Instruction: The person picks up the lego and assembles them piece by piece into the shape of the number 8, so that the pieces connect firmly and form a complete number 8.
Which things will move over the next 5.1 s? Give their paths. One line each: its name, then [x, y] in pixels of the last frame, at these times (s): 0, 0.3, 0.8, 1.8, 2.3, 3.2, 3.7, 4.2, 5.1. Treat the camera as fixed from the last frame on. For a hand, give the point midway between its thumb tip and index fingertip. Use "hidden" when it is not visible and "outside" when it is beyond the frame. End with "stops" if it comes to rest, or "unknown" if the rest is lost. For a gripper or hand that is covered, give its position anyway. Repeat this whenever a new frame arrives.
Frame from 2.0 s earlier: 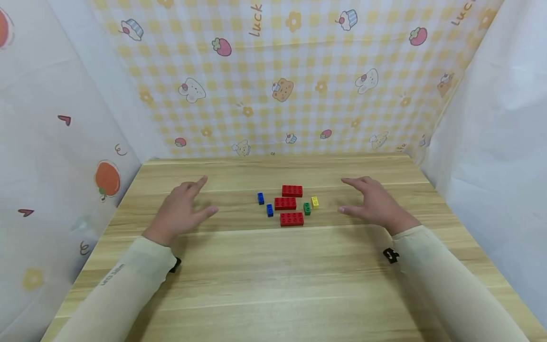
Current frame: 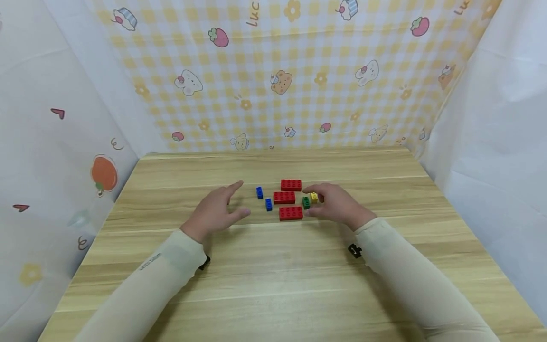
left hand: [242, 196] [246, 197] [251, 199] [258, 199] [261, 200] [267, 203] [268, 204] [268, 203] [278, 207]
right hand: [301, 203] [299, 208] [297, 212] stops

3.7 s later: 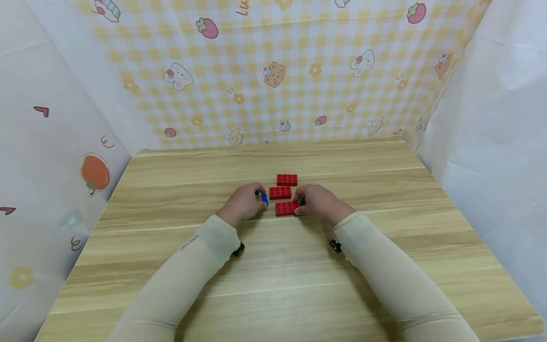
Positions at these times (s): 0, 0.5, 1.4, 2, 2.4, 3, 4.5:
small blue lego brick: [264, 199] [265, 198] [274, 201] [276, 203] stops
left hand: [263, 200] [263, 200] [273, 203] [276, 206] stops

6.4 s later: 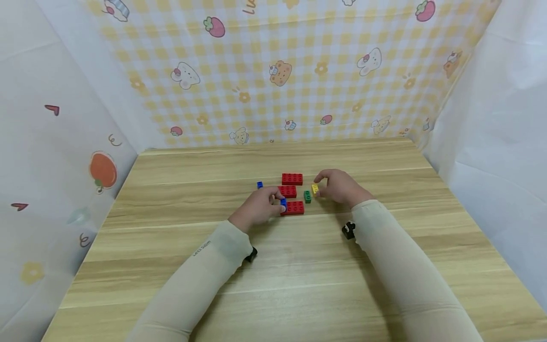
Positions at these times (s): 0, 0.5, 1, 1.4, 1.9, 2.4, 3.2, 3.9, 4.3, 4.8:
small yellow lego brick: [315, 190] [316, 190] [316, 190] [315, 189] [310, 194] [306, 197] [301, 202] stops
right hand: [314, 189] [313, 190] [313, 191] [313, 191] [307, 195] [303, 199] [299, 204] stops

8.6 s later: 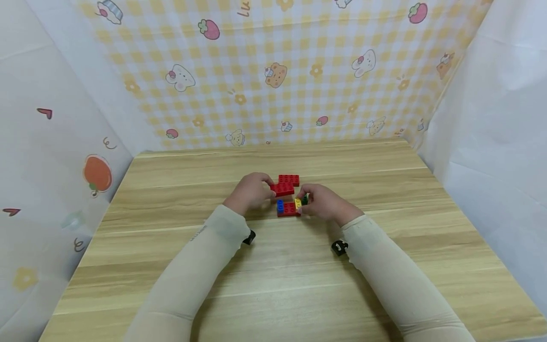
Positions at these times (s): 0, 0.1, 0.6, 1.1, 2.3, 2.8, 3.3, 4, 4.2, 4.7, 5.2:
long red lego brick: [282, 189] [283, 189] [285, 191] [288, 196] [289, 200] stops
left hand: [272, 191] [271, 191] [273, 193] [277, 199] [277, 204] [277, 204] [278, 205] [279, 204] [279, 204] [278, 205] [274, 197]

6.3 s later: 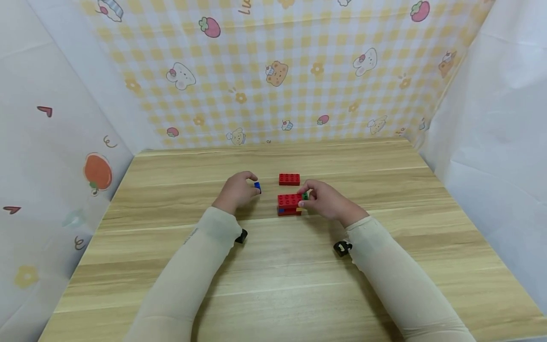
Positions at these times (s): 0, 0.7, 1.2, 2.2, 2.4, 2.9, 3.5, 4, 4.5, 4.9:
small blue lego brick: [257, 187] [258, 187] [257, 187] [267, 185] [269, 186] [275, 190] [279, 194] stops
left hand: [255, 186] [255, 187] [255, 188] [264, 186] [267, 186] [273, 191] [278, 195] stops

